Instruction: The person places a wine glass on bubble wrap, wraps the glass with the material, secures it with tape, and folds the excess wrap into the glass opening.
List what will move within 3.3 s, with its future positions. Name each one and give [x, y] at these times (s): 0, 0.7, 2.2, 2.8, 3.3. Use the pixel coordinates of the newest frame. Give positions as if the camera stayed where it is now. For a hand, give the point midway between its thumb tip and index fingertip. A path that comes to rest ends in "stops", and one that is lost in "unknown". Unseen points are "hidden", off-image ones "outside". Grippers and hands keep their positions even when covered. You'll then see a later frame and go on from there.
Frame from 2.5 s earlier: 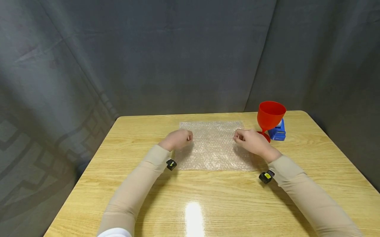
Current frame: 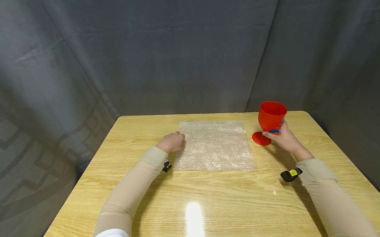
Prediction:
red plastic wine glass: [271, 119] [271, 119] [274, 115] [273, 114] [264, 110]
right hand: [272, 126] [270, 123] [273, 118] [271, 117] [263, 113]

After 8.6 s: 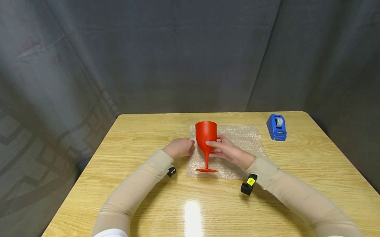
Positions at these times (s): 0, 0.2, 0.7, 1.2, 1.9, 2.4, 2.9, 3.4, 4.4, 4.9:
left hand: [191, 152] [191, 152] [191, 153] [191, 152] [192, 150] [190, 141] [195, 142] [202, 137] stops

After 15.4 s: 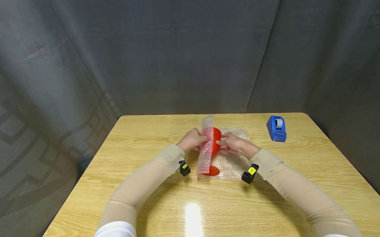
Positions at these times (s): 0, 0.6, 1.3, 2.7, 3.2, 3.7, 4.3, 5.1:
right hand: [221, 140] [217, 142] [217, 143] [216, 143] [215, 145] [217, 146] [222, 143] [221, 139]

